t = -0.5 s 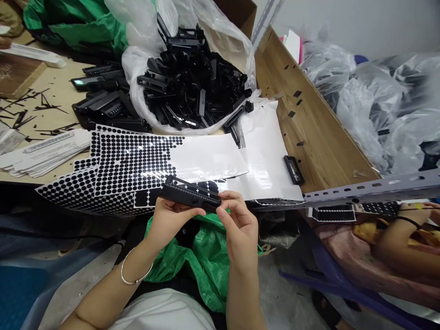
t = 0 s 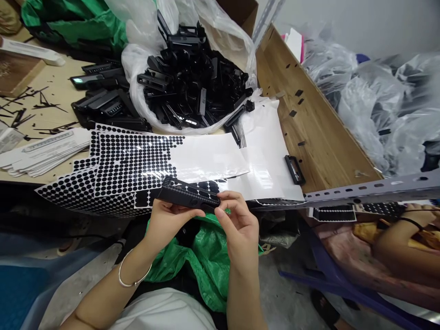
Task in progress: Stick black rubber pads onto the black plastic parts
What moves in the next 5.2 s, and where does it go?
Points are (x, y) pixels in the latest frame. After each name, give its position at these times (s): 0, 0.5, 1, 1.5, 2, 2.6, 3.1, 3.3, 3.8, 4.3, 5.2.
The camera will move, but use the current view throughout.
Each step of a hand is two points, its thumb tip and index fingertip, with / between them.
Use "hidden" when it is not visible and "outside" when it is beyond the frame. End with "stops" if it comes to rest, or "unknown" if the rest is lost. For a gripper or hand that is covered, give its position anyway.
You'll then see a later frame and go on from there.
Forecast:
black plastic part: (190, 195) (188, 197) (187, 198) (185, 182) (186, 167) (191, 171) (191, 173) (193, 175) (193, 241) hidden hidden
black plastic part: (236, 135) (236, 135) (236, 135) (236, 135) (236, 135) (236, 135) (236, 135) (236, 135) (236, 135) (236, 134) (204, 162)
left hand: (208, 209)/(194, 202) (207, 211)/(191, 203) (207, 213)/(190, 204) (202, 195)/(189, 190) (196, 173)/(190, 169) (198, 178)/(192, 171) (198, 179)/(190, 172) (199, 181)/(193, 174) (180, 157)/(183, 155) (196, 167)/(196, 166) (200, 172)/(200, 159)
right hand: (217, 206)/(218, 213) (216, 207)/(217, 215) (216, 209)/(216, 216) (210, 191)/(211, 195) (205, 183)/(202, 175) (209, 177)/(215, 160) (197, 182)/(199, 172) (201, 184)/(200, 174) (205, 252)/(196, 230) (240, 140)/(231, 137) (211, 182)/(208, 184)

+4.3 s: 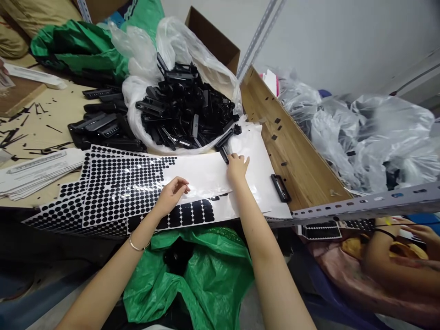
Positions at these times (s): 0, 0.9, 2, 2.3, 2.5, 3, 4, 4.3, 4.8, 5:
black plastic part: (225, 155) (196, 184) (169, 183) (176, 183) (184, 183) (191, 193) (192, 190) stops
left hand: (188, 187)/(188, 185) (192, 192)/(192, 179) (165, 176)/(166, 177) (177, 180)/(173, 177) (185, 184)/(181, 177) (194, 194)/(189, 185) (194, 196)/(189, 187) (192, 192)/(188, 183) stops
right hand: (229, 160)/(221, 157) (202, 202)/(200, 204) (173, 204)/(171, 203) (176, 205)/(176, 206) (206, 193)/(205, 195) (197, 192)/(195, 195) (193, 194)/(203, 191) (204, 195)/(204, 188) (214, 200)/(214, 195) (214, 200)/(216, 194)

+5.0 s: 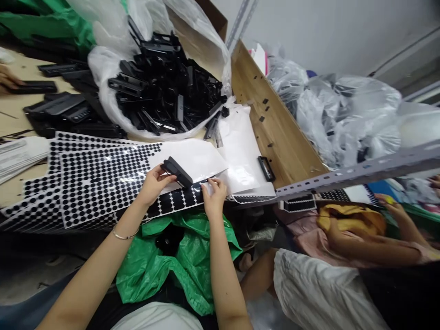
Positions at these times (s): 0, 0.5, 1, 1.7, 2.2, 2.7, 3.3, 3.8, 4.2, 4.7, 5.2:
black plastic part: (177, 172) (179, 172) (186, 194) (186, 197) (187, 192) (186, 193) (185, 192) (185, 192) (185, 189) (190, 233) hidden
black rubber pad: hidden (209, 180) (196, 178) (201, 180) hidden hidden hidden hidden hidden hidden hidden
left hand: (179, 176)/(173, 167) (179, 174)/(174, 167) (185, 200)/(193, 182) (187, 199)/(194, 187) (187, 195)/(188, 183) (187, 195)/(188, 185) (187, 196)/(189, 185) (187, 194)/(190, 184) (186, 194)/(188, 184) (167, 162)/(169, 163) (167, 162)/(166, 161)
right hand: (204, 184)/(206, 178) (207, 182)/(206, 181) (201, 178)/(200, 181) (203, 181)/(203, 184) (191, 184)/(190, 187) (187, 184)/(188, 187) (187, 184)/(187, 188) (186, 184)/(197, 192) (182, 181)/(181, 178) (184, 240)/(181, 227) (159, 135)/(156, 135)

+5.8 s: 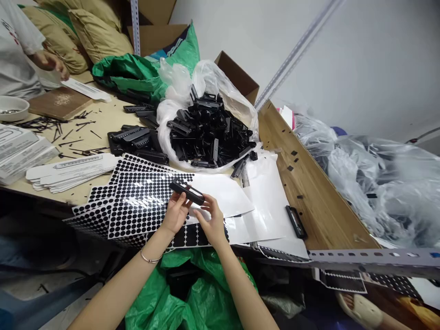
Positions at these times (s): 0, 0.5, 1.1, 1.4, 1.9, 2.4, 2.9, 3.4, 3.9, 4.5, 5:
black plastic part: (187, 192) (184, 192) (186, 192) (195, 198) (199, 203) (200, 204) (204, 206) (202, 203) (201, 203) (203, 201) (202, 200)
black rubber pad: hidden hidden (188, 220) (209, 211) hidden hidden hidden hidden hidden hidden hidden
left hand: (185, 189)/(182, 186) (180, 187)/(179, 190) (183, 189)/(181, 190) (196, 196)/(194, 193) (204, 201)/(202, 200) (204, 202)/(203, 203) (206, 203)/(206, 203) (201, 198)/(204, 197) (202, 199)/(204, 198) (204, 205)/(201, 196) (202, 203)/(199, 196)
right hand: (195, 209)/(201, 195) (187, 218)/(184, 214) (191, 217)/(189, 220) (212, 211)/(210, 214) (207, 205)/(204, 206) (207, 205)/(205, 206) (203, 206)/(209, 201) (240, 219)/(239, 217) (239, 217)/(237, 215) (224, 214)/(221, 218) (216, 210)/(213, 213)

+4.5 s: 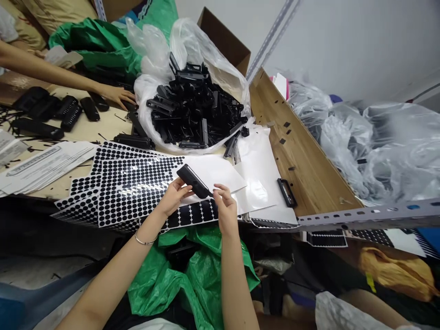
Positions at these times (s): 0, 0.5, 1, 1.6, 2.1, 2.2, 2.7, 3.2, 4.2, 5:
black plastic part: (194, 182) (192, 180) (192, 180) (192, 181) (193, 181) (192, 181) (192, 181) (193, 182) (181, 250) hidden
left hand: (194, 185)/(192, 177) (192, 183)/(190, 177) (193, 184)/(191, 177) (193, 185)/(191, 179) (193, 186)/(190, 180) (194, 186)/(191, 180) (193, 186)/(191, 180) (192, 186)/(190, 180) (146, 273)/(145, 265) (164, 265)/(170, 253)
right hand: (214, 191)/(213, 196) (207, 189)/(205, 192) (206, 188)/(205, 193) (206, 189)/(205, 194) (206, 188)/(205, 193) (206, 189)/(205, 193) (205, 189)/(206, 194) (201, 192)/(214, 186) (192, 271)/(183, 255) unknown

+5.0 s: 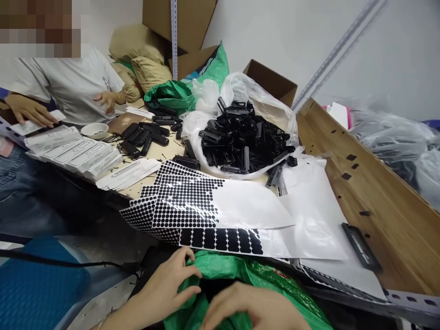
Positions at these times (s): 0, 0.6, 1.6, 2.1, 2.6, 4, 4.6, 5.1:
black plastic part: (186, 162) (199, 165) (197, 200) (190, 199) (196, 202) (195, 201) (199, 203) (196, 208)
left hand: (197, 288)/(203, 277) (208, 311)/(208, 302) (200, 219)/(199, 205) (189, 199)/(188, 195) (193, 200)/(195, 199) (194, 201)/(194, 200) (195, 206)/(196, 203) (192, 208)/(193, 206)

